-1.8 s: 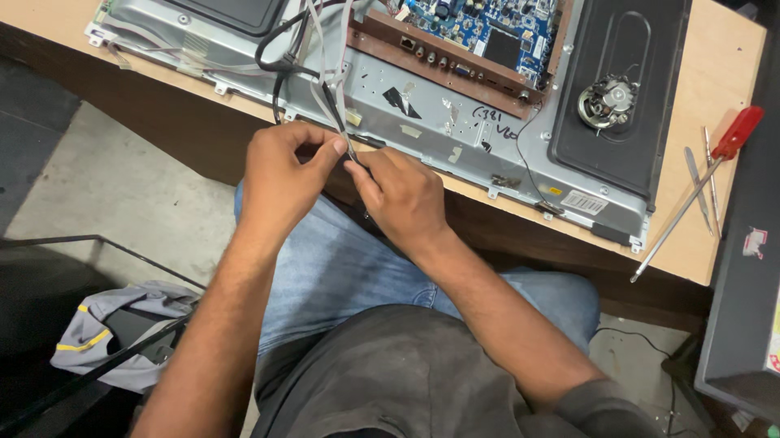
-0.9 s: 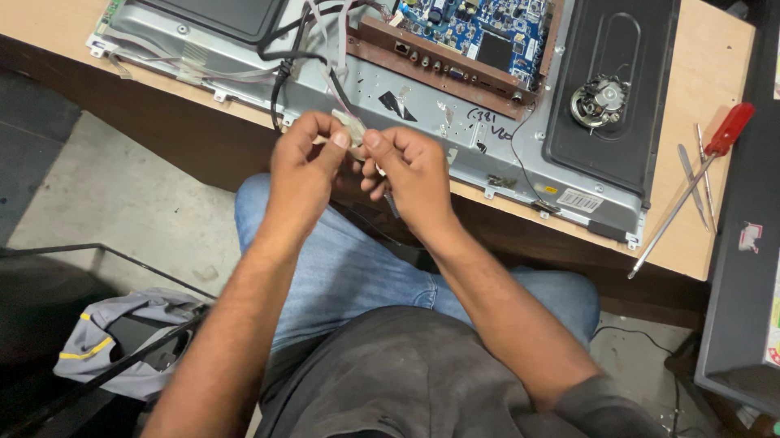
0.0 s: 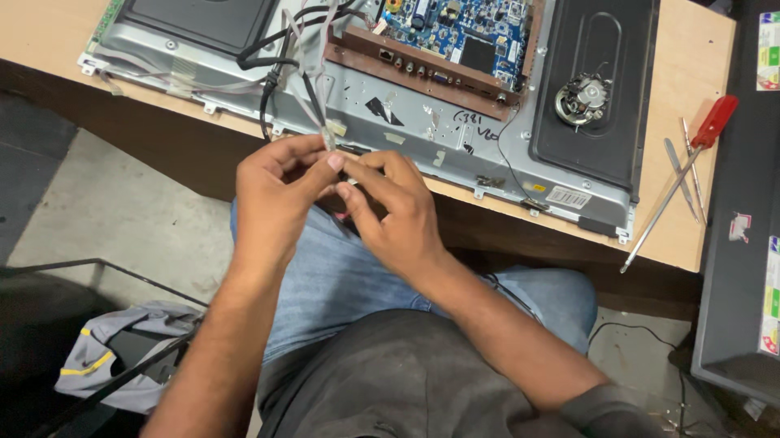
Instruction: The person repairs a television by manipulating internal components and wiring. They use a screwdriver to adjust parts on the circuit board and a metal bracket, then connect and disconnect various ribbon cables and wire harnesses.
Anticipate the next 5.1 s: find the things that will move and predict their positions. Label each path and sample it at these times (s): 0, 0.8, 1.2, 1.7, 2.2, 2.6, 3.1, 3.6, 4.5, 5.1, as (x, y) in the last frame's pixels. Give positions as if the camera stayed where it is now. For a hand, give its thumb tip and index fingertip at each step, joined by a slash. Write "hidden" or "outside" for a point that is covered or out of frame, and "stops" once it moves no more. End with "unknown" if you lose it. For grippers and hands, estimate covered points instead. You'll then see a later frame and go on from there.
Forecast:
piece of translucent tape: (331, 144) (330, 148) (327, 142) (313, 129) (336, 152) (344, 145) (346, 138) (319, 154) (444, 277) (435, 313)
grey ribbon cables: (312, 73) (319, 69) (319, 62) (302, 66) (308, 65) (313, 67) (308, 69) (360, 9) (285, 66) (285, 66)
black sleeved wire harness: (300, 71) (327, 69) (326, 63) (299, 51) (300, 70) (304, 66) (296, 85) (309, 6) (287, 106) (287, 106)
left hand: (335, 157)/(333, 142) (323, 164)/(323, 144) (313, 158)/(313, 135) (329, 150)/(317, 136) (331, 133)/(308, 127) (332, 129)/(337, 131) (338, 140)/(350, 139) (316, 160)/(309, 139) (436, 284)/(422, 284) (434, 313)/(419, 331)
right hand: (343, 189)/(341, 159) (340, 147)/(342, 146) (335, 152)/(339, 151) (330, 197)/(298, 154) (355, 183)/(355, 152) (350, 174)/(356, 149) (372, 139)/(367, 124) (444, 54)/(448, 42) (454, 294)/(451, 265) (455, 320)/(455, 311)

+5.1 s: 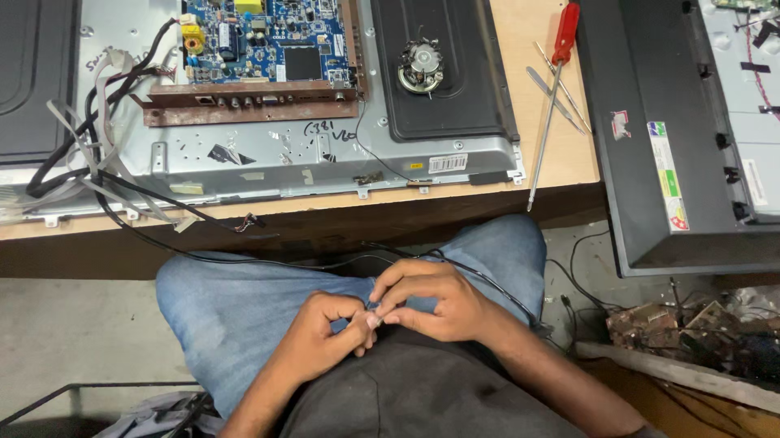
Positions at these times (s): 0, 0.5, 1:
piece of translucent tape: (372, 319) (381, 303) (582, 163)
left hand: (374, 317)/(368, 339) (348, 292)/(396, 325) (346, 281)/(368, 293)
right hand: (388, 320)/(383, 312) (407, 288)/(412, 286) (580, 163)/(598, 129)

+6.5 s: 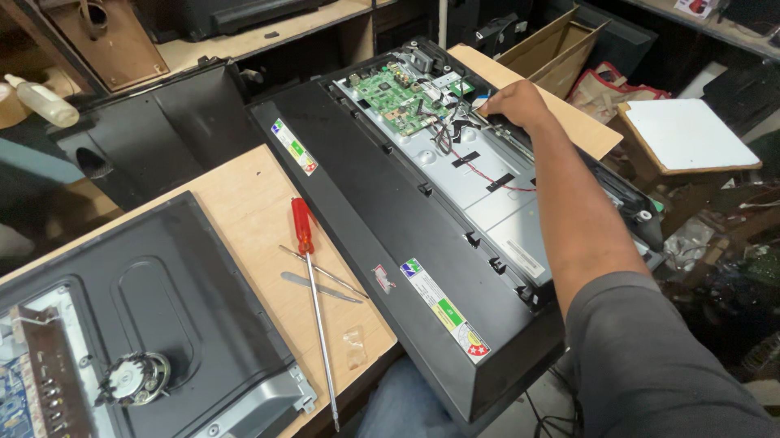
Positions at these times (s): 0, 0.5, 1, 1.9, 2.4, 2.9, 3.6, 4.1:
red-handled screwdriver: (314, 292) (314, 292) (314, 292) (314, 292) (314, 292) (324, 237) outside outside
right hand: (487, 108)/(489, 105) (505, 28)/(506, 25) unknown

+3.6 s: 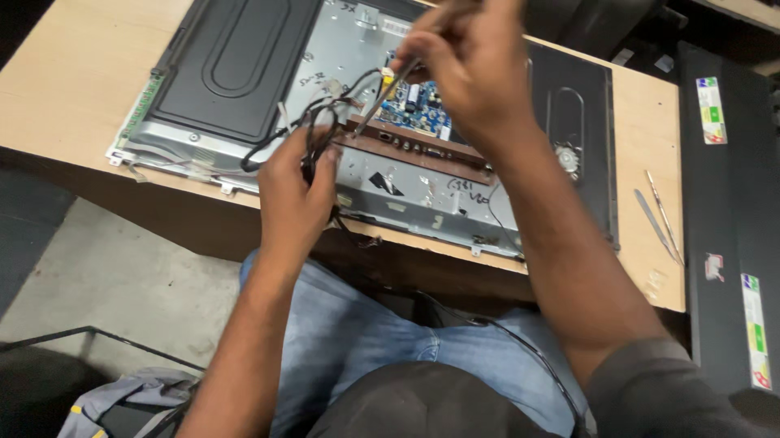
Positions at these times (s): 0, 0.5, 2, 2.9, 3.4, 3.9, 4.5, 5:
red-handled screwdriver: (408, 63) (354, 45) (363, 38) (355, 40) (362, 38) (361, 32) (385, 35) (366, 32)
black power cord: (317, 140) (338, 109) (324, 101) (333, 98) (331, 97) (331, 96) (322, 92) (332, 97)
left hand: (330, 152)/(332, 143) (347, 123)/(342, 111) (335, 116)/(333, 101) (337, 108)/(330, 99) (337, 110)/(329, 103) (337, 112)/(333, 105) (334, 108)/(333, 97) (351, 110)/(339, 102)
right hand: (421, 29)/(436, 9) (345, 16)/(352, 21) (345, 20)/(361, 9) (334, 14)/(348, 3) (347, 4)/(353, 4) (351, 2)/(358, 2) outside/(379, 6) outside/(361, 15)

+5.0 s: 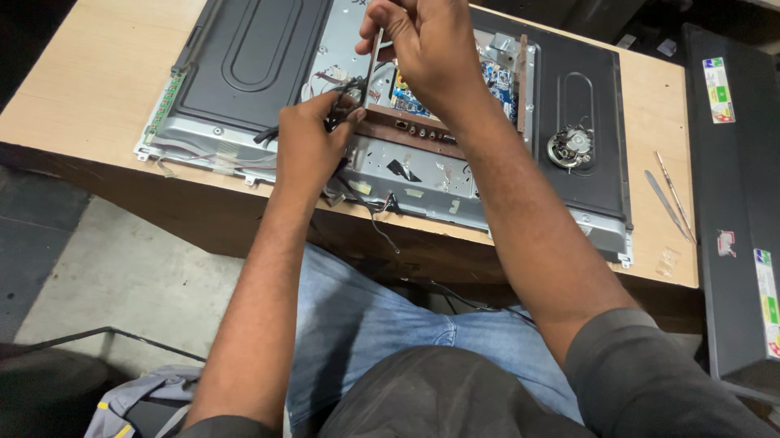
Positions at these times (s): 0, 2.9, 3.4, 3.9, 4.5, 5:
red-handled screwdriver: (378, 34) hidden hidden hidden (711, 229) (661, 185)
black power cord: (342, 100) (343, 94) (350, 95) (327, 91) (349, 101) (389, 192)
left hand: (362, 111)/(350, 104) (351, 117)/(345, 106) (362, 125)/(352, 112) (314, 77)/(334, 100) (347, 116)/(342, 125) (398, 208)/(404, 202)

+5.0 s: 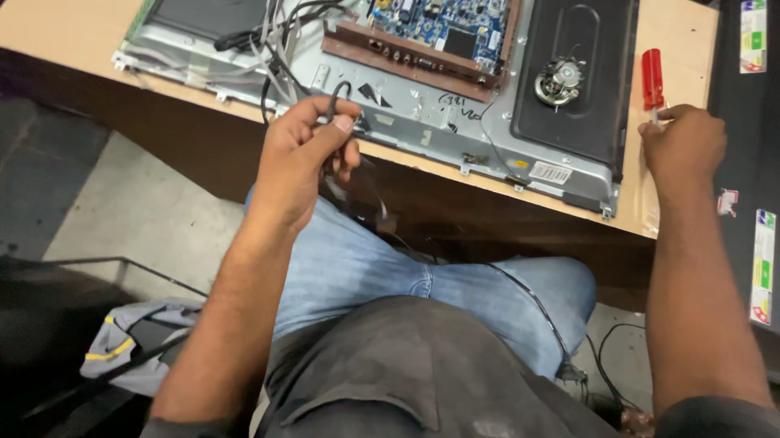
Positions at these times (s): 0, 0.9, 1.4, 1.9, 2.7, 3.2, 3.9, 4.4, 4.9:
red-handled screwdriver: (654, 128) (622, 120) stops
black power cord: (335, 103) (262, 123) (295, 58) (287, 22) (296, 28) (293, 23) (306, 21) (308, 14) (307, 13)
left hand: (344, 121)/(353, 117) (281, 101)/(291, 141) (308, 44)/(291, 58) (300, 115)/(309, 117) (314, 79)/(315, 78) (303, 73)/(307, 74) (325, 72)/(316, 68) (338, 67)/(334, 63) (333, 96)/(336, 86)
right hand: (642, 126)/(662, 115) (643, 74)/(643, 65) (333, 67)/(322, 60) (325, 57)/(311, 19) (340, 20)/(328, 8) (337, 39)/(322, 35) (341, 34)/(332, 33) (349, 40)/(330, 32) (353, 55)/(337, 44)

